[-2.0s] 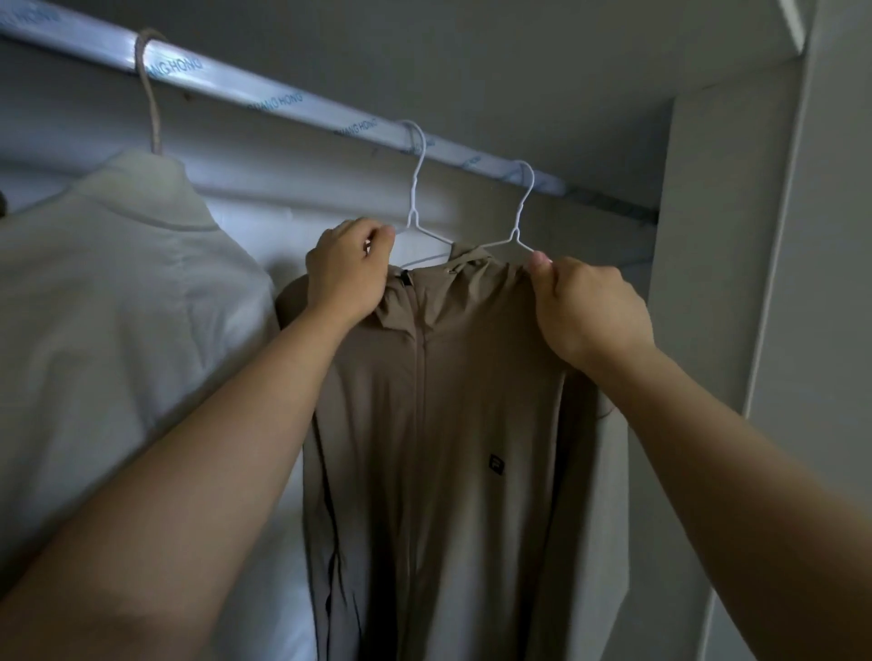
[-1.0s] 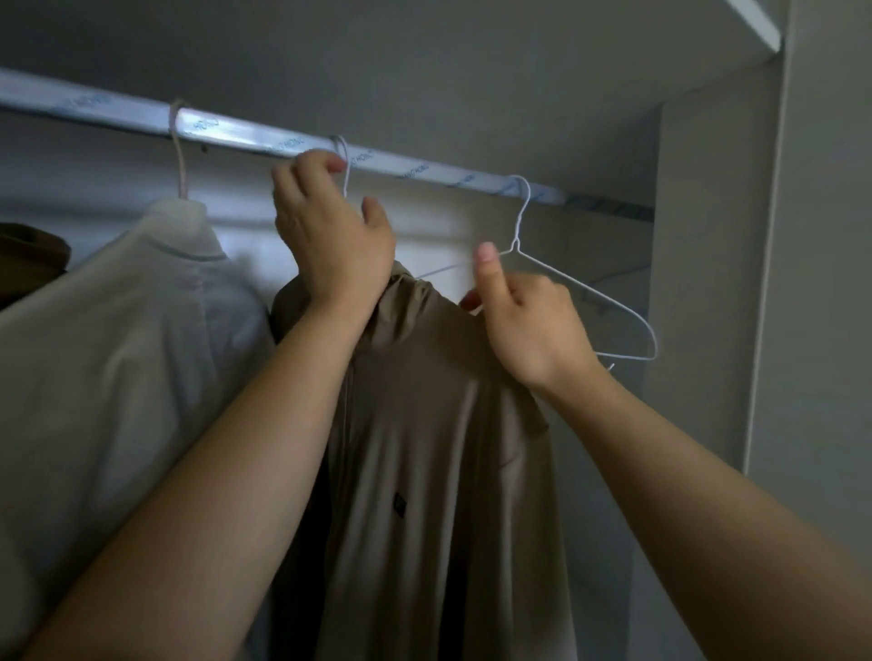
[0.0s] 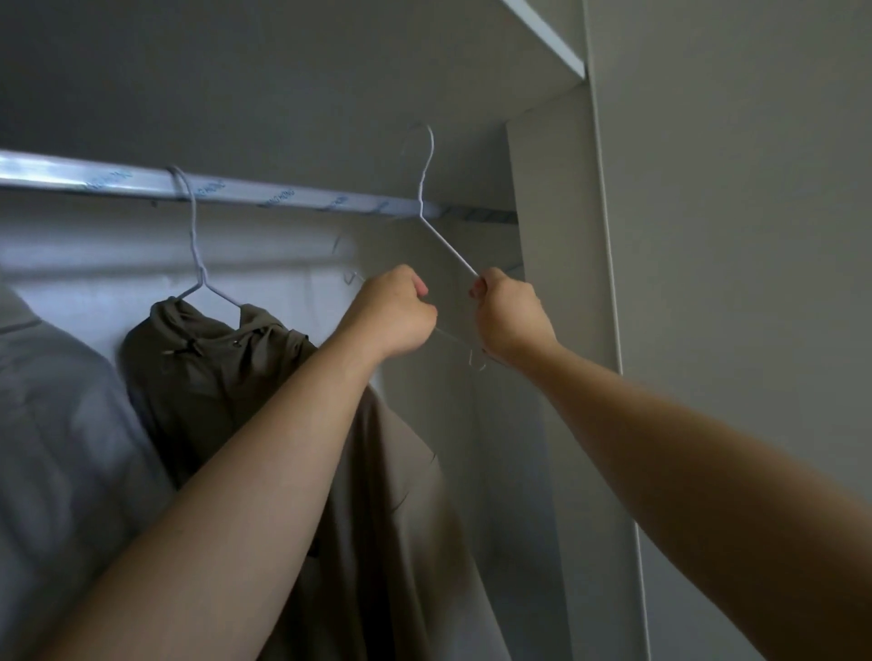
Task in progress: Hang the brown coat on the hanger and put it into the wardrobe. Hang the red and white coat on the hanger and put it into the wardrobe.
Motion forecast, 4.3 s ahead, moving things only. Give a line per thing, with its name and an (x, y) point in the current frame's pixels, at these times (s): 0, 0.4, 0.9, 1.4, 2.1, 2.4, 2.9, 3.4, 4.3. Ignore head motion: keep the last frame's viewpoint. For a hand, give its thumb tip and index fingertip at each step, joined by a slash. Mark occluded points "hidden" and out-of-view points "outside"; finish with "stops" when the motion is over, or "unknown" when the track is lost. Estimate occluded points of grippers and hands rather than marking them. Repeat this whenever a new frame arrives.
white wire hanger: (429, 252) (460, 276) (788, 256) hidden hidden hidden hidden hidden hidden
left hand: (430, 304)/(424, 290) (445, 296)/(412, 281) (720, 253)/(680, 311) outside unknown
right hand: (484, 287)/(478, 296) (551, 284)/(547, 305) outside unknown

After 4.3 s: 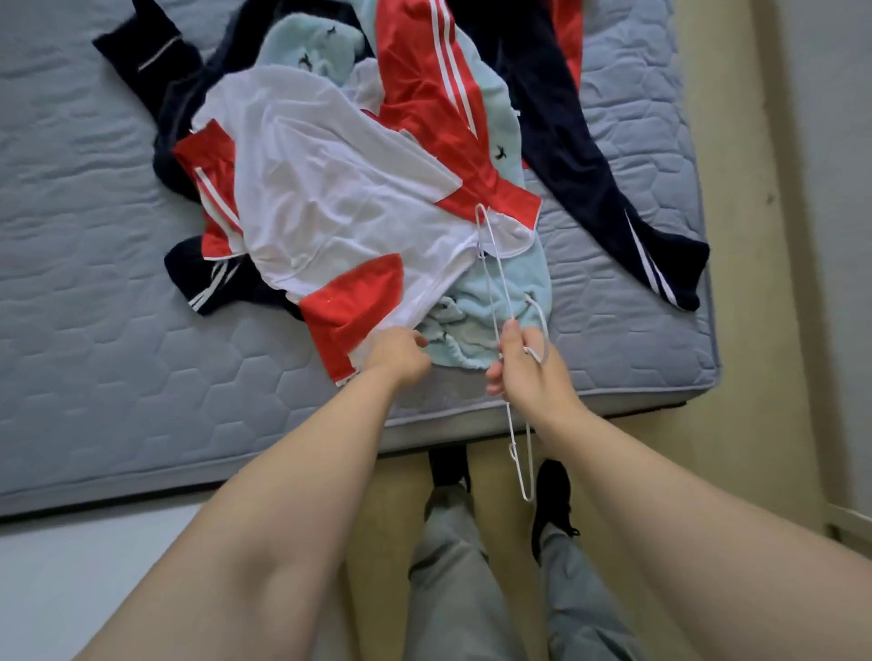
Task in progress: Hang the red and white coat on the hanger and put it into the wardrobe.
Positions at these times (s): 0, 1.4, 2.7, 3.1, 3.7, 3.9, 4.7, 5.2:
white wire hanger: (507, 348) (644, 504) hidden hidden hidden hidden hidden outside
red and white coat: (361, 204) (415, 252) (485, 281) (529, 278) (494, 326) (509, 318) (551, 296) (454, 308)
right hand: (508, 321)/(498, 354) (798, 315)/(623, 356) unknown

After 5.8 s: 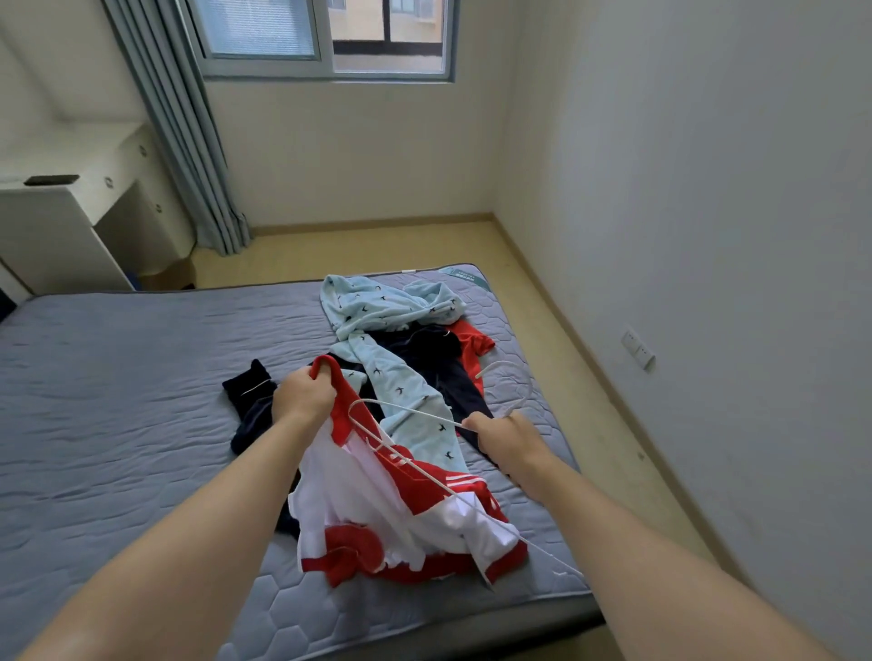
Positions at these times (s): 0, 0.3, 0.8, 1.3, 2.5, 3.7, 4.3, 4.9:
white wire hanger: (456, 450) (445, 460) (472, 455) (484, 393) (411, 342) (387, 325) stops
red and white coat: (381, 497) (382, 497) (414, 476) (439, 441) (407, 425) (355, 424) (358, 426) (372, 413)
left hand: (323, 357)/(331, 389) (323, 347)/(324, 396) (456, 386)/(460, 402) (444, 387)/(464, 350) (427, 309)/(381, 325) (409, 295)/(357, 313) (406, 296)/(356, 314) (393, 287)/(353, 310)
right hand: (466, 422)/(467, 441) (463, 431)/(472, 447) (462, 402)/(454, 418) (465, 381)/(459, 388) (447, 402)/(473, 366) (426, 469)/(415, 437) (428, 435)/(429, 444) (515, 356)/(513, 353)

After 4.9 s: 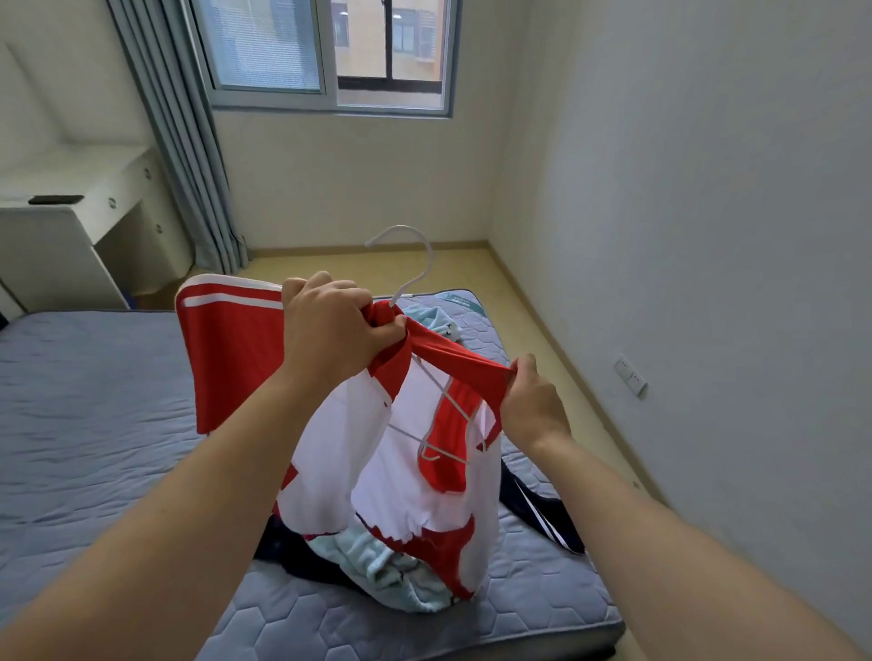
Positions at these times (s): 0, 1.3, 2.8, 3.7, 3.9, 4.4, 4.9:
white wire hanger: (388, 348) (479, 324) hidden hidden hidden hidden hidden
red and white coat: (375, 436) (472, 461) hidden hidden hidden hidden hidden
left hand: (398, 312)/(359, 334) (507, 307)/(466, 336) unknown
right hand: (514, 381)/(512, 378) (550, 366)/(517, 358) unknown

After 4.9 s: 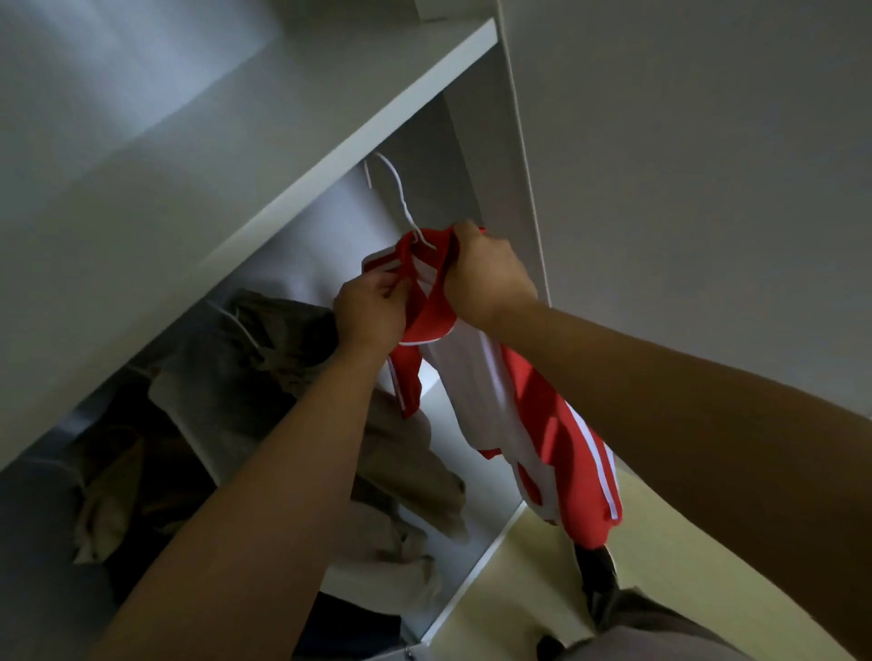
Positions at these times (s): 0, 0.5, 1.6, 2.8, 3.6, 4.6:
white wire hanger: (424, 245) (360, 208) (349, 225) hidden hidden hidden
red and white coat: (490, 382) (415, 303) (424, 315) (429, 314) (446, 347) (442, 354)
left hand: (400, 275)/(409, 293) (343, 244)/(352, 267) (352, 273)/(352, 276) (443, 394)/(443, 398) (456, 429)/(455, 421) (457, 417)/(458, 412)
right hand: (456, 259)/(450, 248) (390, 224)/(388, 215) (399, 241)/(398, 218) (477, 407)/(499, 395) (474, 429)/(468, 416) (471, 435)/(477, 438)

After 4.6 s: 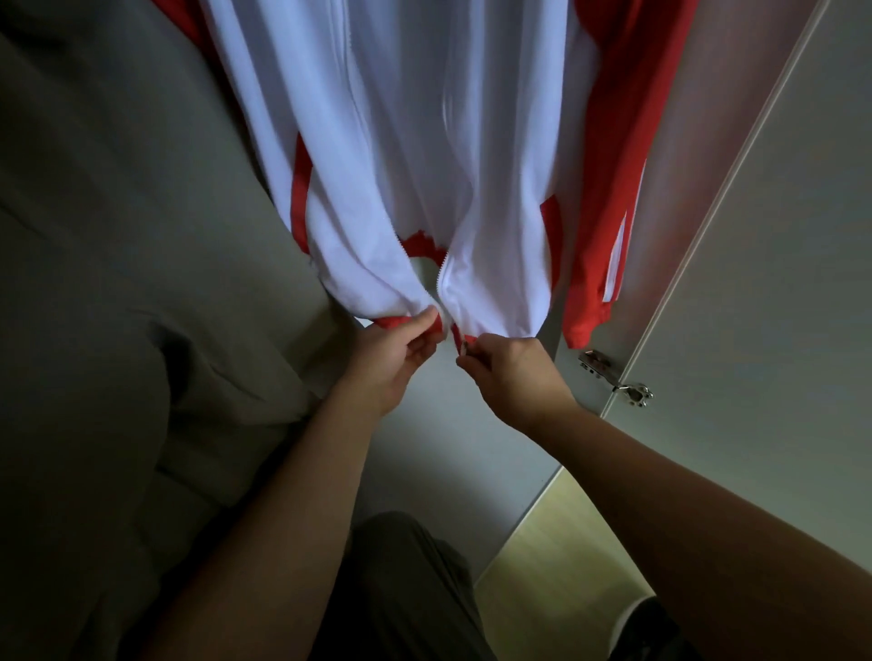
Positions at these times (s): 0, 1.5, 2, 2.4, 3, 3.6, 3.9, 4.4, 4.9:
red and white coat: (429, 136) (420, 156) (414, 152) (419, 152) (439, 154) (442, 106) (440, 100) (447, 4) outside
left hand: (434, 315)/(435, 311) (449, 341)/(439, 325) (442, 347)/(438, 332) (444, 357)/(437, 345) (438, 364)/(430, 349) (455, 313)/(417, 321) (433, 319)/(415, 336) (443, 237)/(426, 251) (442, 99)/(424, 121)
right hand: (464, 357)/(475, 367) (469, 364)/(473, 365) (453, 369)/(463, 370) (464, 379)/(463, 374) (447, 362)/(442, 362) (449, 286)/(459, 297) (458, 251)/(462, 254) (466, 124)/(469, 133) outside/(453, 7)

